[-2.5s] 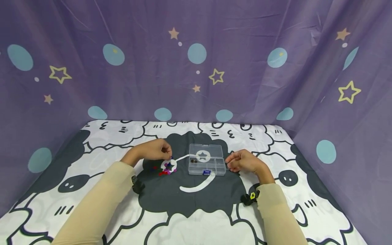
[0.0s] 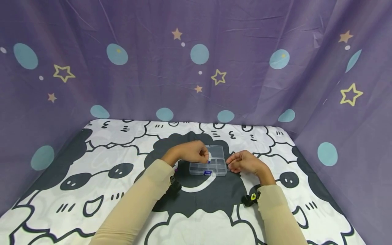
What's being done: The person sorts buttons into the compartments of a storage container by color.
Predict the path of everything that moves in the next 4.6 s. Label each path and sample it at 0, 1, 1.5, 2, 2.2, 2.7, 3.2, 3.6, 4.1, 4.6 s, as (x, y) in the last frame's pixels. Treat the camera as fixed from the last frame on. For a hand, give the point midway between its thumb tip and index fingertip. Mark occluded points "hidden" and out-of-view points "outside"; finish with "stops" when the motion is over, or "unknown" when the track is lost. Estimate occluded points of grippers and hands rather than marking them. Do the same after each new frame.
left hand: (200, 162) (203, 166) (200, 165) (191, 162) (186, 162) (174, 163) (165, 162) (164, 165) stops

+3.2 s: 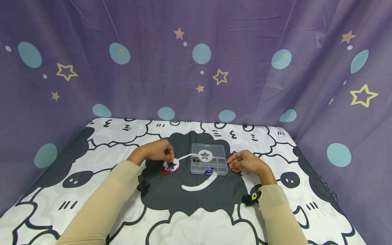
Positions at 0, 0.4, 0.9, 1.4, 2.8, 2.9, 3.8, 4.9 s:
dark blue button: (173, 166) (173, 166) (173, 166) (172, 165) (174, 163) (175, 163) (182, 160) (200, 158)
left hand: (166, 161) (165, 164) (165, 164) (165, 165) (167, 164) (168, 163) (176, 161) (193, 159)

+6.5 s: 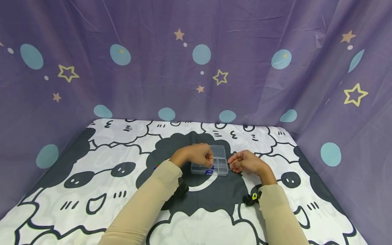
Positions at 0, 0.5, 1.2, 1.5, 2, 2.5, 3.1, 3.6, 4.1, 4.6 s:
left hand: (206, 167) (203, 165) (192, 162) (186, 161) (173, 161) (161, 163) (152, 166) (149, 168) stops

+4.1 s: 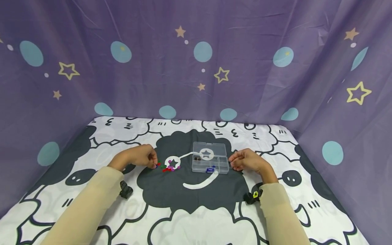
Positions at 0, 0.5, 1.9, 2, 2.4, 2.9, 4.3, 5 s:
dark blue button: hidden (155, 167) (163, 163) (165, 161) (170, 159) (177, 156) (202, 157) (208, 160)
left hand: (150, 167) (149, 167) (157, 161) (158, 161) (162, 159) (170, 156) (195, 157) (201, 160)

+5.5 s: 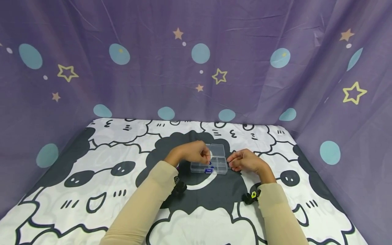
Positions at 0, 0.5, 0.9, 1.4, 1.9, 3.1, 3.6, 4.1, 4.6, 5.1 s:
left hand: (203, 164) (205, 166) (205, 165) (196, 163) (185, 163) (172, 168) stops

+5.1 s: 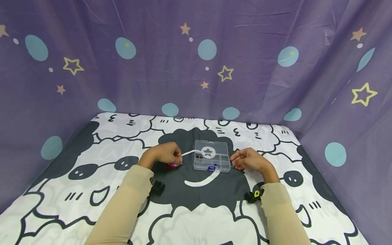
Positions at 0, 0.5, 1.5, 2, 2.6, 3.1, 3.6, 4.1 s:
purple button: (181, 163) (182, 162) (185, 153) (192, 151) (202, 150) (210, 152) (215, 153) (221, 153)
left hand: (174, 163) (175, 162) (177, 154) (183, 152) (193, 151) (200, 152) (207, 151) (214, 153)

